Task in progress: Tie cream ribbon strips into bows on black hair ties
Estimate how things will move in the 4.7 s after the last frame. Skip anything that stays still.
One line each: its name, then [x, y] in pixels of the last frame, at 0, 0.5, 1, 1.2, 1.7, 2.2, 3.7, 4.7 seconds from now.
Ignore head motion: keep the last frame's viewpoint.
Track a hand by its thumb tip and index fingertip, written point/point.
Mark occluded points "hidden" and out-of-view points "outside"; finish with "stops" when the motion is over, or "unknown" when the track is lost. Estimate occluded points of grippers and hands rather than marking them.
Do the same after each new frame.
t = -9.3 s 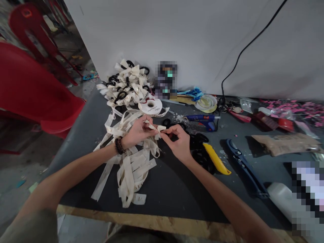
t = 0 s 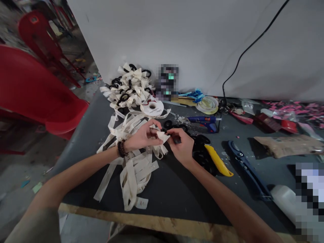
cream ribbon bow on black hair tie: [160, 136] [156, 127] [138, 71] stops
cream ribbon strip: hidden [143, 143] [143, 139] [142, 139] [150, 139] [161, 130] [158, 136] [167, 130]
left hand: [166, 144]/[159, 130] [161, 130]/[153, 120] [147, 74]/[144, 70] [139, 84]/[139, 70] [139, 136]/[138, 138] [149, 137]/[145, 136] [138, 133]/[128, 139] [119, 118]/[125, 120]
right hand: [166, 136]/[165, 134] [157, 143]/[155, 147] [158, 144]/[153, 148] [156, 145]/[152, 149] [153, 142]/[152, 141] [174, 129]/[168, 130] [167, 139]/[176, 147] [180, 131]/[181, 134]

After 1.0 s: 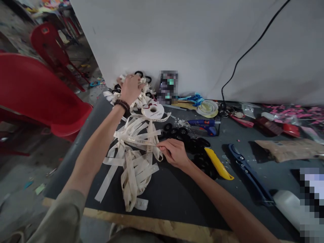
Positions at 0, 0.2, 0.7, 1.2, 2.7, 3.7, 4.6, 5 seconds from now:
cream ribbon strip: [143, 142] [142, 142] [150, 142] [161, 133] [157, 138] [166, 133] [166, 137] [164, 137]
left hand: [148, 80]/[144, 75] [140, 88]/[140, 75] [140, 138]/[139, 140] [149, 140]/[146, 138] [139, 135]/[129, 141] [120, 121]/[126, 122] [163, 137]/[160, 138] [159, 137]/[155, 142]
right hand: [158, 146]/[153, 150] [156, 148]/[152, 151] [153, 144]/[153, 144] [173, 132]/[168, 133] [166, 141]/[175, 150] [178, 134]/[180, 136] [166, 136]/[167, 140] [166, 138]/[169, 143]

